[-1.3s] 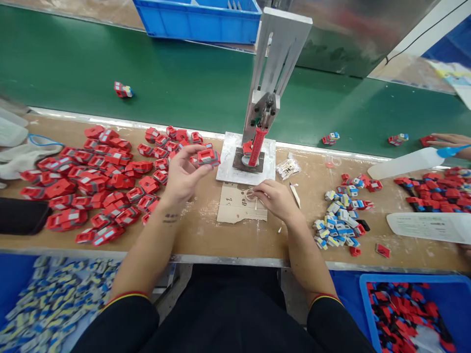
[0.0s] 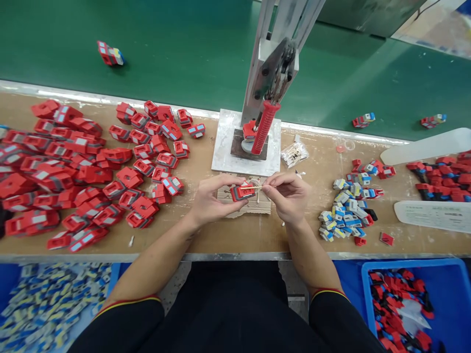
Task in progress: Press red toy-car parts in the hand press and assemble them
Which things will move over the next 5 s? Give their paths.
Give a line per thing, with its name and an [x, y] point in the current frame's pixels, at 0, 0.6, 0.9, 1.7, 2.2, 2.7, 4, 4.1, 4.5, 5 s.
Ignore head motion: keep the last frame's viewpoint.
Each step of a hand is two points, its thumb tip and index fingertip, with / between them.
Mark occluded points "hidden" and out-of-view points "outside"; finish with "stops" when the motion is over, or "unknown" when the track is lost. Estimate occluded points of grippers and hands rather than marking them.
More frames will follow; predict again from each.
red toy-car body: [243, 192] [237, 184] [234, 182] [239, 185] [235, 184] [223, 174] [220, 172] [219, 172] [222, 174] [225, 177]
blue, yellow and grey toy part: hidden hidden hidden hidden hidden hidden hidden hidden [337, 209] [279, 178]
cotton swab: [255, 187] [273, 184] [259, 184] [257, 190] [270, 183] [264, 192] stops
left hand: [247, 199]/[246, 184] [241, 191]/[239, 178] [237, 187]/[237, 176] [240, 190]/[243, 181] [238, 189]/[240, 179] [230, 183]/[222, 168] [226, 177]/[217, 163] [225, 177]/[215, 162] [229, 179]/[219, 164] [230, 189]/[226, 170]
right hand: [262, 187]/[270, 189] [270, 182]/[276, 187] [257, 184]/[260, 189] [255, 189]/[263, 194] [271, 183]/[278, 189] [333, 154]/[332, 153] [287, 199]/[302, 178] [289, 198]/[302, 177] [335, 207]/[332, 201] [276, 191]/[285, 176]

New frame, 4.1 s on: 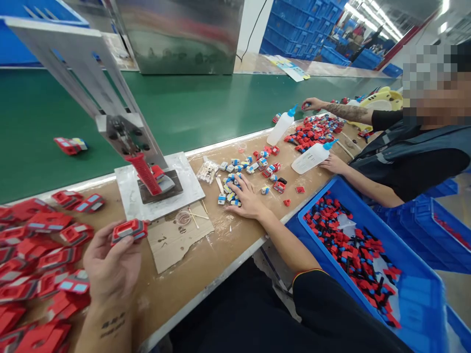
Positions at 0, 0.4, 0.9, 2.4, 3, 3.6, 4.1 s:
red toy-car body: [130, 230] [133, 231] [134, 232] [143, 244] [137, 245] [166, 238] [181, 244]
blue, yellow and grey toy part: hidden [261, 193] [174, 205] [156, 234] [152, 242] [175, 248] [186, 255]
left hand: [137, 231]/[117, 225] [141, 231]/[124, 224] [143, 240]/[135, 224] [148, 249]/[160, 220] [134, 242]/[150, 219] [184, 250]/[164, 230] [198, 254]/[184, 237]
right hand: [226, 207]/[227, 184] [258, 192]/[256, 189] [177, 216]/[177, 201] [169, 238]/[142, 230] [160, 248]/[137, 243] [188, 228]/[159, 219] [187, 222]/[177, 244]

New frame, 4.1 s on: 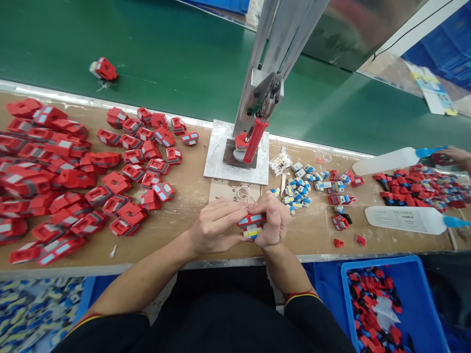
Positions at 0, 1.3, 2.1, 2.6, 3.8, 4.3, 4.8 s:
red-handled press lever: [255, 141] [255, 138] outside outside outside [264, 158] [257, 151]
assembled red and blue toy car: [241, 143] [241, 143] [241, 143] [280, 164] [325, 138] stops
red toy-car body: [251, 221] [193, 149] [206, 155] [207, 153] [243, 138] [244, 139] [244, 142]
blue, yellow and grey toy part: [252, 233] [198, 158] [207, 165] [209, 164] hidden hidden hidden
left hand: [254, 237]/[258, 217] [193, 149]/[193, 146] [197, 162]/[200, 150] [207, 168]/[195, 147] [244, 151]/[247, 138] [246, 150]/[251, 137] [245, 152]/[252, 137]
right hand: [271, 207]/[246, 217] [246, 176]/[237, 169] [259, 151]/[261, 135] [284, 164]/[276, 156] outside [254, 163]/[244, 163] [245, 160]/[244, 159]

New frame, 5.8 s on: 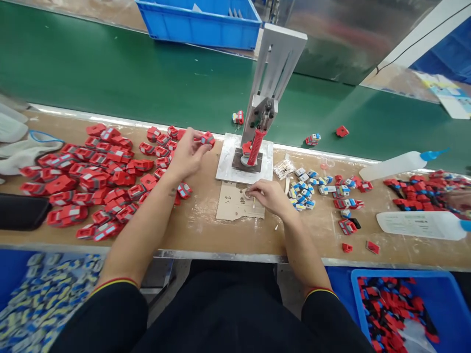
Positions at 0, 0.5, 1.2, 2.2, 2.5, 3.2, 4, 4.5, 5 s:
red toy-car body: [205, 140] [220, 172] [238, 191] [237, 202] [237, 201] [231, 193] [230, 192] [234, 196] [234, 196]
cotton swab: [252, 197] [254, 196] [258, 194] [242, 198] [243, 199] [255, 194] [253, 193] [248, 202] [243, 205]
left hand: [211, 145]/[206, 141] [228, 176]/[221, 164] [245, 199]/[238, 187] [235, 175]/[243, 201] [235, 174]/[242, 200] [227, 169]/[237, 192] [227, 167]/[234, 191] [233, 172]/[242, 195] [234, 172]/[242, 195]
right hand: [250, 191]/[247, 195] [248, 194]/[250, 196] [267, 188]/[275, 196] [247, 193]/[256, 200] [247, 194]/[256, 202] [255, 189]/[261, 197] [250, 188]/[255, 196] [250, 194]/[260, 202] [245, 197]/[255, 205]

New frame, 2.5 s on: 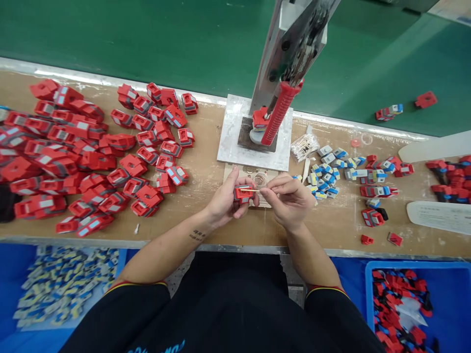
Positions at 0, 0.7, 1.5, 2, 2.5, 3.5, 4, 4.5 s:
red toy-car body: [246, 195] [239, 185] [237, 184] [241, 189] [241, 189] [234, 182] [228, 181] [228, 184]
blue, yellow and grey toy part: hidden hidden hidden hidden hidden hidden [319, 167] [339, 162]
cotton swab: [252, 190] [267, 181] [264, 179] [258, 195] [252, 197] [271, 187] stops
left hand: [242, 157]/[252, 191] [232, 150]/[245, 181] [232, 149]/[242, 179] [240, 155]/[251, 184] [242, 155]/[251, 185] [226, 148]/[237, 175] [223, 160]/[236, 165] [225, 170]/[241, 170]
right hand: [261, 188]/[272, 198] [269, 177]/[276, 187] [261, 175]/[268, 184] [265, 191]/[278, 200] [258, 193]/[270, 202] [304, 171]/[301, 170] [319, 170]/[308, 164] [338, 171]/[343, 151]

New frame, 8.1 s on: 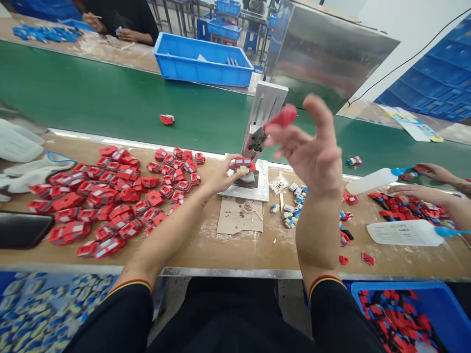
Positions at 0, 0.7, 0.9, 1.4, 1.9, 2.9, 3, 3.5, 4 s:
red-handled press lever: [280, 120] [282, 80] [282, 80] [282, 80] [280, 79] [255, 168] [254, 167] stops
red toy-car body: [251, 167] [255, 167] [275, 168] [274, 158] [281, 156] stops
red toy-car body: [243, 164] [236, 157] [231, 159] [247, 165] stops
red toy-car body: [199, 158] [199, 158] [199, 158] [199, 158] [199, 158] [199, 158] [199, 158] [200, 156] [214, 171]
blue, yellow and grey toy part: hidden hidden [272, 175] [278, 153] [284, 153] stops
blue, yellow and grey toy part: [242, 172] [237, 163] hidden hidden hidden hidden hidden hidden hidden
left hand: [246, 174]/[241, 160] [239, 167]/[234, 153] [239, 170]/[228, 155] [246, 175]/[245, 162] [247, 176]/[246, 164] [249, 175]/[247, 165] [250, 176]/[247, 165] [206, 159]/[209, 153] [214, 165]/[213, 158]
right hand: [329, 147]/[282, 96] [252, 171]/[252, 165] [276, 169]/[275, 167] [277, 157]/[274, 150] [284, 58]/[290, 21] [243, 182]/[247, 180] [242, 179]/[245, 177] [269, 199]/[268, 198] [251, 203]/[248, 208]

